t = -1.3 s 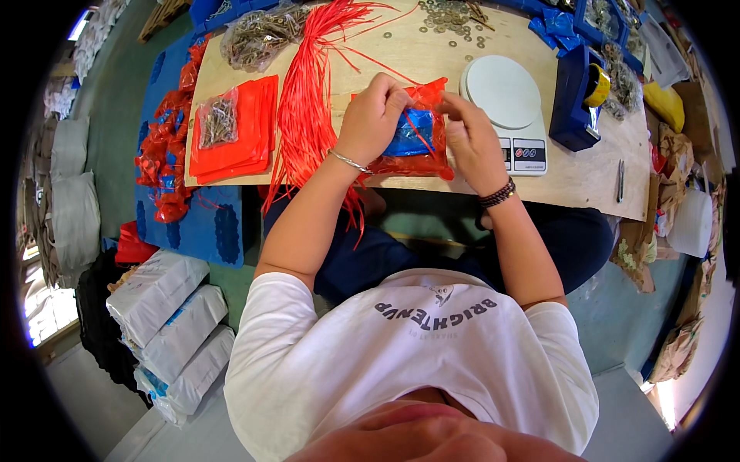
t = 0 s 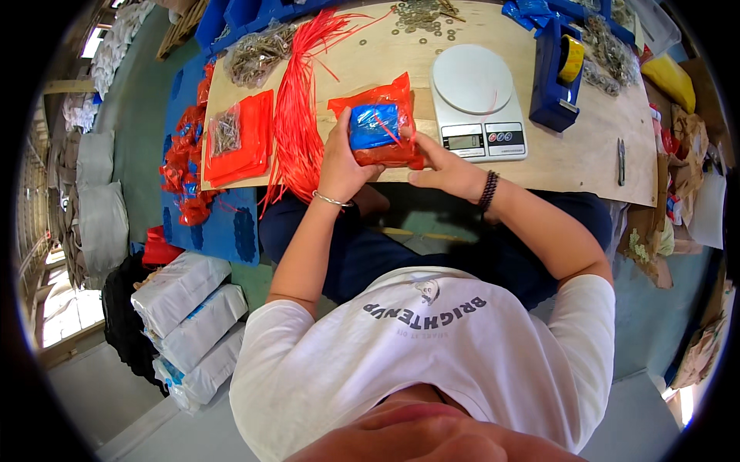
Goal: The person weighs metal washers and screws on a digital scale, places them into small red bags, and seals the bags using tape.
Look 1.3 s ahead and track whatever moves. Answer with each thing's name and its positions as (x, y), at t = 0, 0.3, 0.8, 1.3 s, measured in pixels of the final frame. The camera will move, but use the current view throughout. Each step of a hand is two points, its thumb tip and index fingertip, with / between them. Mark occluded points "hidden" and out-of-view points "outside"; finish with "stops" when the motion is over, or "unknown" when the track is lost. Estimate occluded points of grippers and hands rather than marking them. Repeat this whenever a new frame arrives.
filled red plastic bag with blue packet: (377, 125) (409, 93) (467, 67) (467, 67)
left hand: (383, 170)/(346, 110) (409, 133)/(365, 77) (423, 85)/(395, 66) (403, 82)/(404, 75)
right hand: (410, 180)/(403, 129) (436, 148)/(438, 97) (510, 97)/(519, 68) (510, 90)/(519, 59)

